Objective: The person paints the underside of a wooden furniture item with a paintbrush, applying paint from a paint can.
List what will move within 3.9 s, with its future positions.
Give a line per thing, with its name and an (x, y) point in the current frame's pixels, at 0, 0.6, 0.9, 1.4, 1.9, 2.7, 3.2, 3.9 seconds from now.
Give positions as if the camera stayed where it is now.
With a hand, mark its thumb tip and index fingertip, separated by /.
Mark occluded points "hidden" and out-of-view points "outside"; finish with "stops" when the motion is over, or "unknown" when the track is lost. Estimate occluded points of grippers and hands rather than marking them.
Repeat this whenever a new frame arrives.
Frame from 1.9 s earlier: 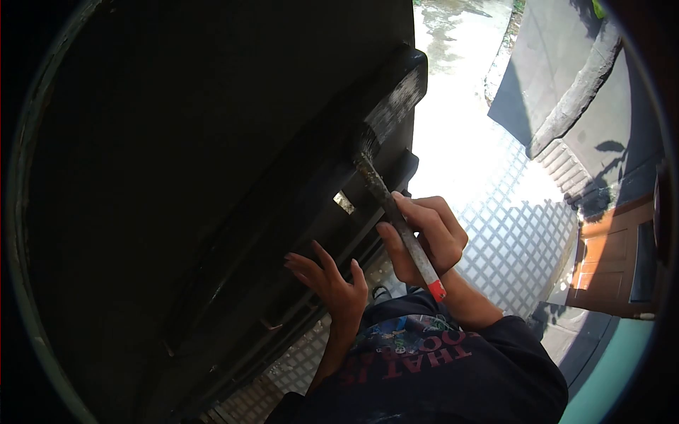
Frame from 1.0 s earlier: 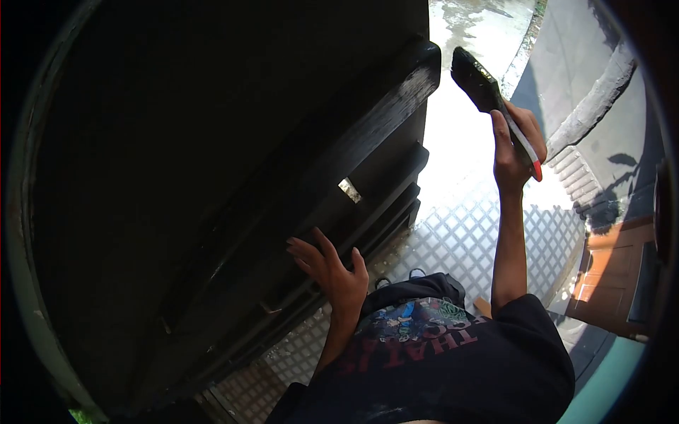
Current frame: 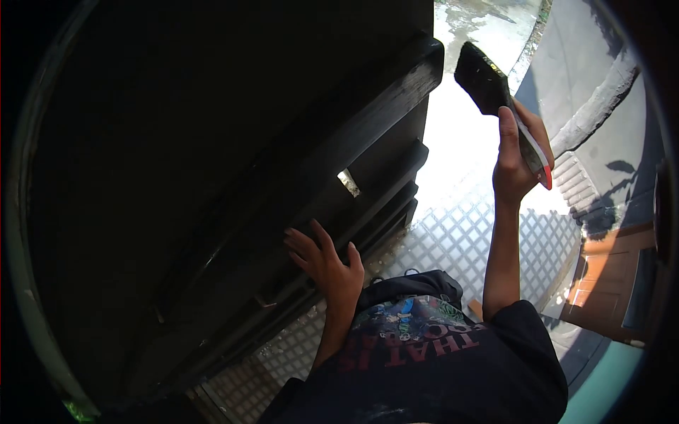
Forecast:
paintbrush with red-tipped handle: (502, 104) (418, 152) (414, 152) (450, 130) (382, 214) (419, 177) (411, 186) (493, 136)
right hand: (509, 109)/(510, 98) (420, 172)/(433, 145) (419, 177)/(434, 151) (452, 146)/(462, 125) (386, 235)/(387, 204) (422, 197)/(430, 175) (416, 202)/(422, 180) (510, 153)/(509, 123)

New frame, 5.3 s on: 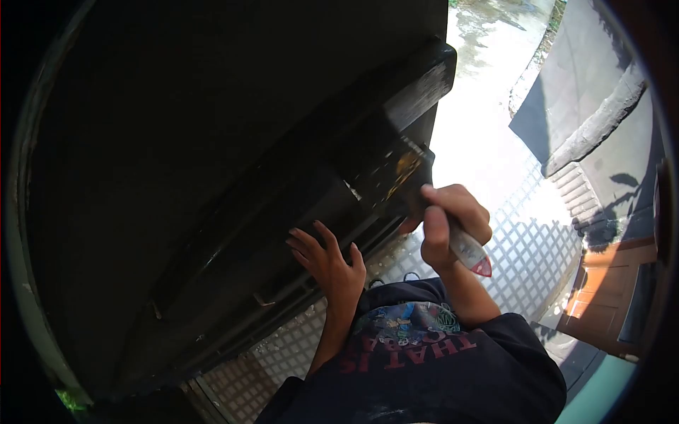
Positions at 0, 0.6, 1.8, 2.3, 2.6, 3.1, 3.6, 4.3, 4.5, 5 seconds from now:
paintbrush with red-tipped handle: (414, 191) (479, 114) (460, 121) (458, 127) (479, 128) (498, 92) (483, 105) (397, 220) (445, 141) (411, 189)
right hand: (433, 207)/(428, 179) (476, 126)/(492, 103) (454, 140)/(468, 112) (453, 144)/(465, 117) (494, 145)/(487, 116) (510, 98)/(505, 81) (494, 113)/(485, 94) (411, 230)/(413, 200) (452, 156)/(453, 130) (408, 201)/(421, 178)

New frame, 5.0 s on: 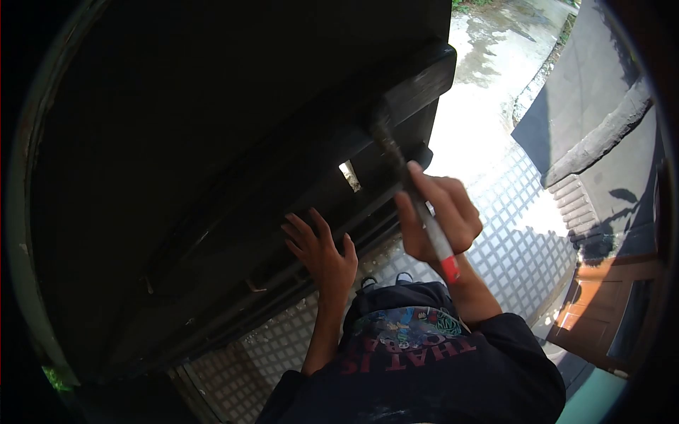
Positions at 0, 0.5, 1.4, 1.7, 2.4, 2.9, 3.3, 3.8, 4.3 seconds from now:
paintbrush with red-tipped handle: (403, 175) (456, 129) (275, 296) (344, 300) (302, 335) (289, 345) (355, 402) (447, 373) (449, 361)
left hand: (344, 234)/(311, 208) (344, 234)/(311, 208) (345, 244)/(315, 222) (351, 317)/(344, 308) (383, 396)/(386, 394) (445, 338)/(444, 334) (458, 314)/(455, 313) (474, 349)/(472, 346) (459, 359)/(458, 358)
right hand: (401, 188)/(413, 164) (464, 145)/(467, 124) (287, 303)/(275, 291) (340, 304)/(332, 292) (379, 298)/(380, 296) (288, 352)/(288, 351) (356, 405)/(353, 405) (445, 365)/(451, 368) (448, 354)/(451, 356)

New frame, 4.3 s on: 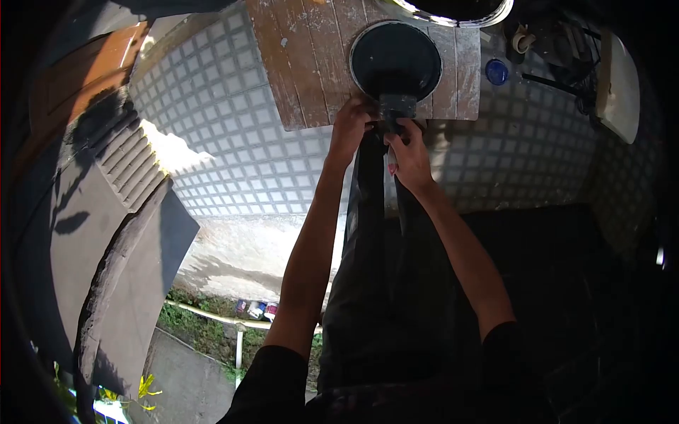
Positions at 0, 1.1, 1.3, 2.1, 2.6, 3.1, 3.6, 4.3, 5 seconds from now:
paintbrush with red-tipped handle: (396, 121) (412, 123) (444, 120) (410, 117) (435, 132) (520, 238) (510, 337) outside outside
left hand: (369, 112)/(371, 101) (369, 108)/(372, 103) (370, 109)/(375, 102) (381, 116)/(386, 106) (363, 136)/(365, 129) (301, 207)/(300, 203) (512, 194)/(509, 194) (547, 305)/(545, 304) outside
right hand: (392, 148)/(388, 137) (408, 138)/(410, 127) (451, 132)/(455, 122) (416, 136)/(422, 125) (451, 148)/(445, 143) (522, 249)/(518, 255) (504, 343)/(496, 349) outside outside

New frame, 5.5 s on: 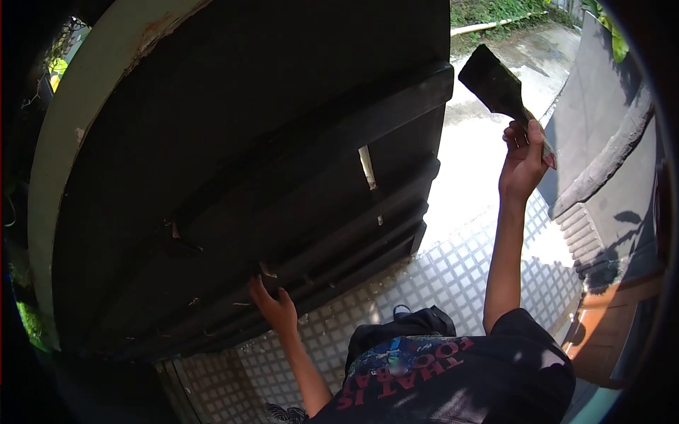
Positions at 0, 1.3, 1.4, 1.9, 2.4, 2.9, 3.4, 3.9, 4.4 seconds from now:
paintbrush with red-tipped handle: (510, 104) (446, 111) (413, 127) (478, 99) (489, 79) (460, 92) (322, 193) (315, 317) (297, 316)
left hand: (279, 291)/(258, 275) (283, 290)/(258, 276) (283, 290)/(258, 275) (283, 290)/(258, 275) (284, 290)/(258, 275) (284, 290)/(258, 275) (284, 291)/(256, 275) (331, 353)/(318, 347) (352, 408)/(356, 409)
right hand: (533, 125)/(523, 111) (455, 124)/(451, 104) (424, 143)/(420, 119) (486, 107)/(480, 90) (502, 89)/(494, 75) (475, 103)/(463, 83) (348, 215)/(333, 184) (323, 306)/(321, 310) (309, 311)/(307, 315)

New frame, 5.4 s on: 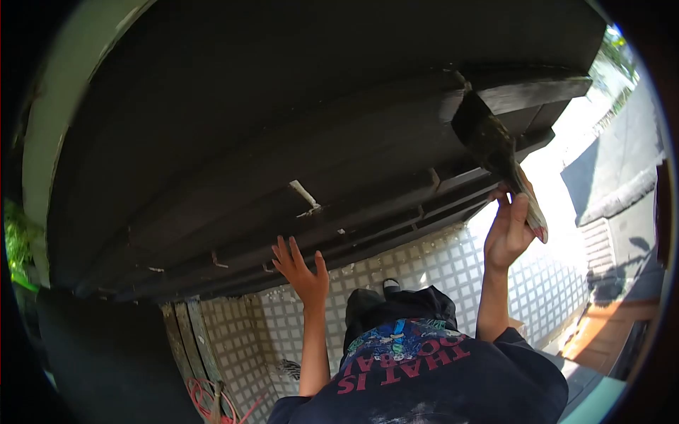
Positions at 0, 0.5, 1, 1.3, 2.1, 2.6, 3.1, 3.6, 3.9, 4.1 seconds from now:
paintbrush with red-tipped handle: (502, 159) (418, 168) (394, 184) (487, 160) (481, 171) (442, 175) (420, 168) (323, 209) (489, 160) (369, 191)
right hand: (524, 193)/(514, 164) (410, 190)/(429, 169) (407, 208)/(413, 180) (494, 185)/(502, 167) (477, 198)/(489, 180) (440, 204)/(455, 183) (417, 192)/(434, 162) (338, 232)/(337, 202) (482, 190)/(495, 166) (370, 221)/(381, 194)

